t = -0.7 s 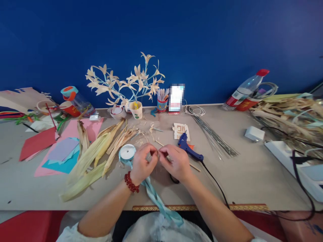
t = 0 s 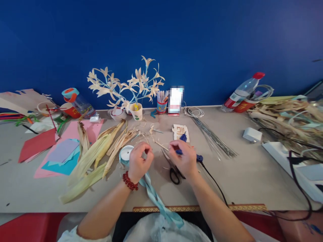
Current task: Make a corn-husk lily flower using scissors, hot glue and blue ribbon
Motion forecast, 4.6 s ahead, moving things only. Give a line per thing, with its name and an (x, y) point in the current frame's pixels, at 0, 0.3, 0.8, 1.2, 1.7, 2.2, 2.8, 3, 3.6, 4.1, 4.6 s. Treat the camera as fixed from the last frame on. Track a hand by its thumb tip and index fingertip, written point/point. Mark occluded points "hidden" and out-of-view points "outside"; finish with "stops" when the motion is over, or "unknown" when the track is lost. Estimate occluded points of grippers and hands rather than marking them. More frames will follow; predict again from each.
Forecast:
thin corn-husk strips: (147, 144) (147, 144) (148, 144) (136, 137) (140, 141) (158, 153) (151, 150) (153, 151) (145, 140) (140, 139) (141, 141)
left hand: (151, 151)/(152, 154) (149, 149)/(150, 152) (151, 151)/(152, 155) (136, 140)/(139, 142) (139, 141)/(141, 142) (160, 154)/(160, 160) (155, 150)/(157, 156) (156, 150)/(157, 157) (153, 147)/(151, 152) (146, 143)/(147, 146) (144, 143)/(145, 146)
right hand: (170, 147)/(169, 149) (166, 133)/(165, 134) (162, 129)/(162, 128) (161, 145)/(159, 145) (151, 153)/(153, 153) (163, 158)/(162, 160) (167, 158)/(163, 150) (166, 157)/(165, 159) (181, 177)/(184, 175) (186, 180)/(184, 177) (176, 175)/(178, 176)

